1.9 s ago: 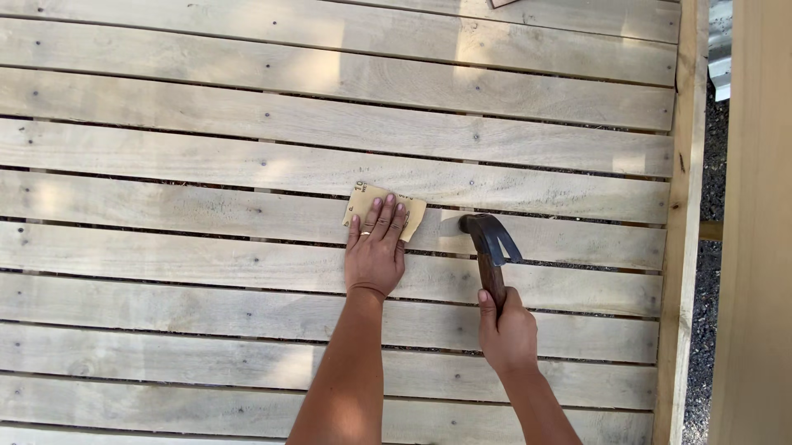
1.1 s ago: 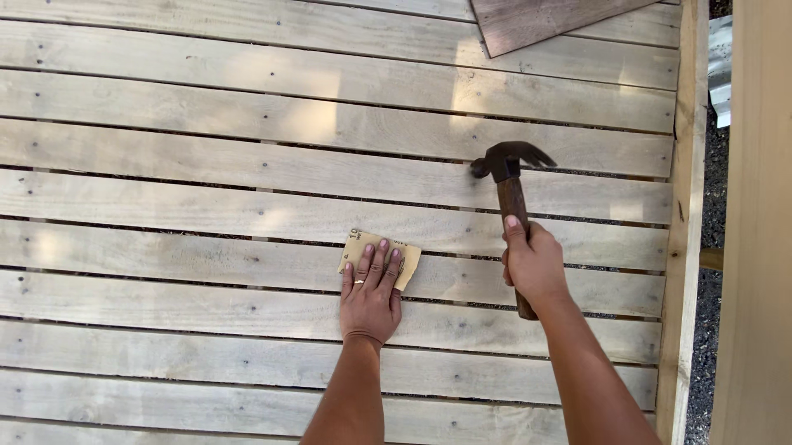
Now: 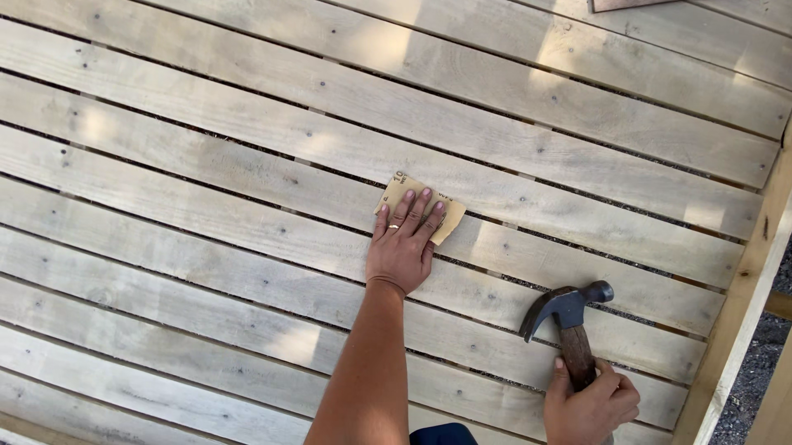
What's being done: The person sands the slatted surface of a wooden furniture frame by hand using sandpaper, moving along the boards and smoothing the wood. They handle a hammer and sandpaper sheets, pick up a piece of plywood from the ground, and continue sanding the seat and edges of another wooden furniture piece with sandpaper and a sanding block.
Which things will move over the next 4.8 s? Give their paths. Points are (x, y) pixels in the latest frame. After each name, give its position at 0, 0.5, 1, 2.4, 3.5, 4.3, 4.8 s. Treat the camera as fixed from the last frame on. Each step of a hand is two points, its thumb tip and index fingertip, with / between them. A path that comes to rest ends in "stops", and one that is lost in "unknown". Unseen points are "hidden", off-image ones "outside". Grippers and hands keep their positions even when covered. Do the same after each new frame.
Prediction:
worn tan sandpaper sheet: (420, 208) (297, 242) (353, 249) (251, 243) (430, 266) (430, 279) (438, 283)
left hand: (429, 241)/(442, 204) (310, 266)/(310, 231) (357, 280)/(368, 245) (272, 258)/(269, 231) (343, 278)/(306, 250) (350, 282)/(313, 250) (352, 281)/(315, 249)
right hand: (559, 363)/(602, 362) (480, 337)/(508, 315) (490, 339)/(515, 314) (495, 335)/(517, 311) (441, 266)/(455, 266) (419, 266)/(438, 261) (408, 274)/(429, 263)

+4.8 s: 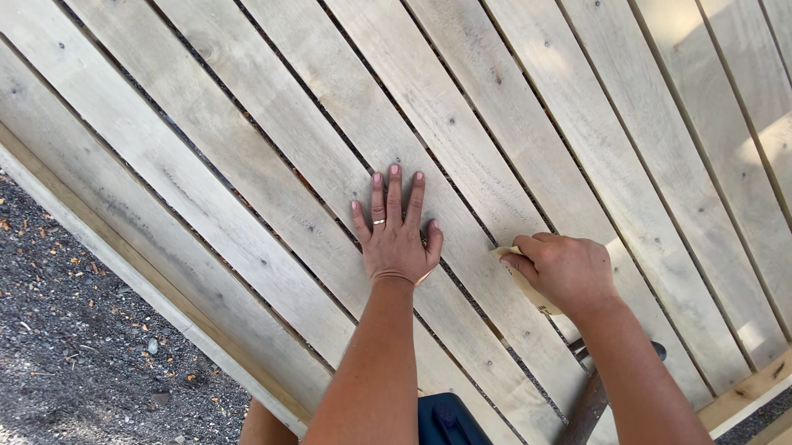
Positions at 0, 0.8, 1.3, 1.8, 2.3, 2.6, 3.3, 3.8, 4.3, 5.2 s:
worn tan sandpaper sheet: (526, 279) (512, 262) (492, 253) (507, 267) (484, 238) (501, 258) (520, 277) (482, 236) (480, 218) (488, 225)
right hand: (504, 255)/(524, 256) (497, 232)/(517, 245) (494, 229)/(498, 229) (494, 234)/(496, 228) (481, 212)/(489, 212) (486, 223)/(496, 228) (501, 241)/(504, 235) (469, 198)/(482, 205) (469, 213)/(481, 195) (493, 214)/(506, 233)

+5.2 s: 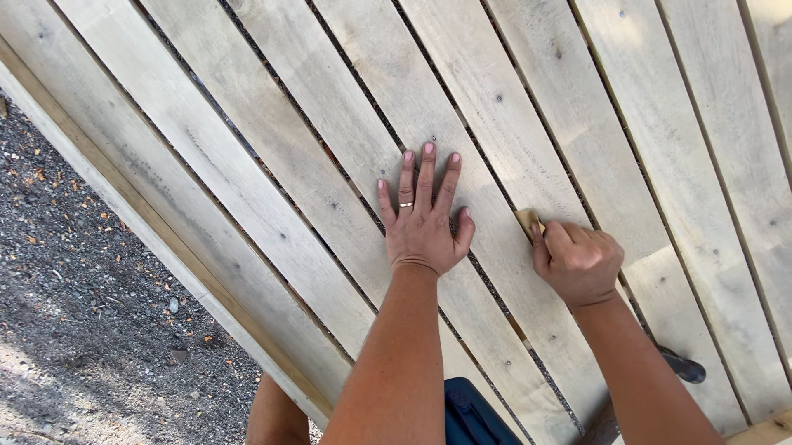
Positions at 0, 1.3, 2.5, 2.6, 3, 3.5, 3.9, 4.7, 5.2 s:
worn tan sandpaper sheet: (532, 227) (496, 168) (511, 201) (523, 222) (554, 278) (558, 283) (558, 285) (536, 253) (548, 257)
right hand: (539, 216)/(551, 239) (491, 158)/(500, 167) (518, 213)/(527, 222) (528, 233)/(536, 241) (559, 286)/(566, 292) (555, 280)/(571, 300) (555, 276)/(569, 288) (540, 252)/(554, 267) (558, 251)/(575, 258)

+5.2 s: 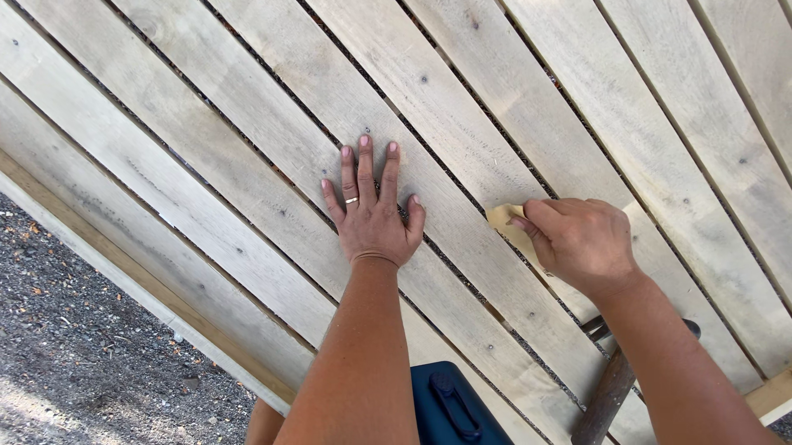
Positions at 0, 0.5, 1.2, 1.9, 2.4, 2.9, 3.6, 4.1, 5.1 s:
worn tan sandpaper sheet: (514, 227) (482, 206) (498, 239) (496, 240) (505, 251) (486, 228) (601, 371) (518, 381) (518, 381)
3M sandpaper sheet, black with tan printed back: hidden hidden (426, 435) (426, 435) (426, 435) (426, 435) (426, 435) (414, 422) (478, 391)
tan sandpaper piece with folded corner: hidden hidden (396, 406) (396, 406) (396, 406) (396, 406) (396, 406) (389, 396) (400, 386)
left hand: (409, 201)/(393, 145) (418, 209)/(401, 154) (381, 231)/(375, 182) (370, 237)/(373, 191) (371, 234)/(373, 188) (369, 232)/(371, 185) (374, 236)/(381, 190) (362, 399)/(379, 350) (441, 342)/(432, 337)
right hand: (521, 220)/(541, 224) (495, 217)/(508, 219) (510, 247)/(503, 249) (498, 250)/(503, 252) (499, 244)/(499, 251) (499, 243)/(496, 244) (601, 339)/(601, 345) (402, 408)/(430, 383) (443, 398)/(496, 352)

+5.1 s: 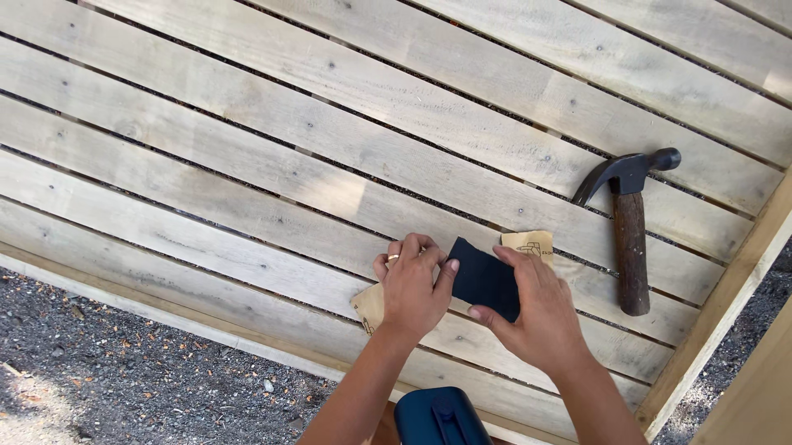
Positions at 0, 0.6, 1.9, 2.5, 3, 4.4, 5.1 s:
3M sandpaper sheet, black with tan printed back: (484, 279) (465, 145) (433, 138) (424, 135) (417, 132) (434, 140) (430, 138)
left hand: (453, 267)/(445, 267) (387, 158)/(375, 137) (433, 160)/(403, 122) (421, 160)/(400, 123) (415, 160)/(402, 122) (403, 161)/(379, 118) (402, 161)/(378, 118)
right hand: (474, 311)/(501, 251) (486, 152)/(484, 149) (456, 153)/(461, 158) (446, 151)/(455, 155) (452, 149)/(456, 154) (453, 154)/(461, 160) (448, 150)/(452, 158)

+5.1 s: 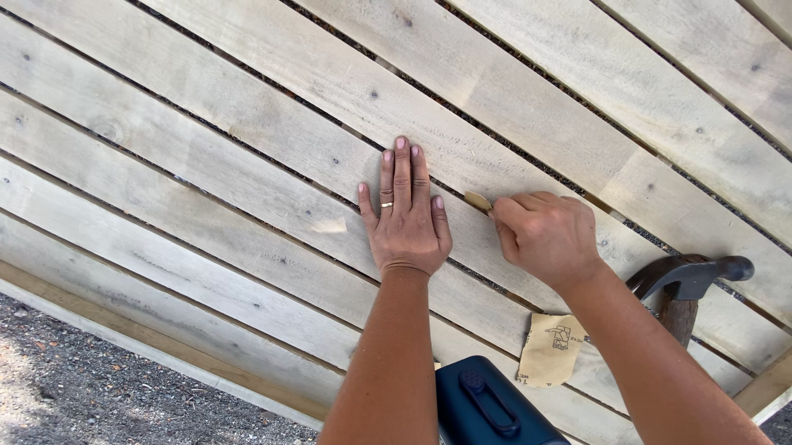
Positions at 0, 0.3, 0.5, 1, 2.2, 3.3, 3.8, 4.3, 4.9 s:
claw hammer with wooden handle: (678, 315) (678, 315) (678, 315) (678, 315) (678, 315) (652, 310) (660, 316) (677, 329) (677, 329)
worn tan sandpaper sheet: (551, 350) (551, 350) (551, 350) (551, 350) (551, 350) (551, 350) (551, 350) (583, 329) (405, 136)
3M sandpaper sheet, black with tan printed back: (480, 203) (478, 201) (452, 189) (488, 207) (593, 239) (480, 334) stops
left hand: (432, 199)/(414, 146) (432, 200)/(412, 148) (433, 201)/(415, 148) (433, 201)/(415, 148) (429, 201)/(409, 149) (532, 295)/(572, 260) (497, 283)/(540, 258) (378, 224)/(350, 177) (387, 233)/(360, 186)
right hand: (489, 203)/(493, 214) (489, 207)/(497, 215) (485, 202)/(490, 212) (492, 205)/(495, 214) (603, 241)/(617, 267) (620, 311)/(660, 320) (608, 317)/(675, 318) (584, 321)/(601, 312) (387, 163)/(399, 98)

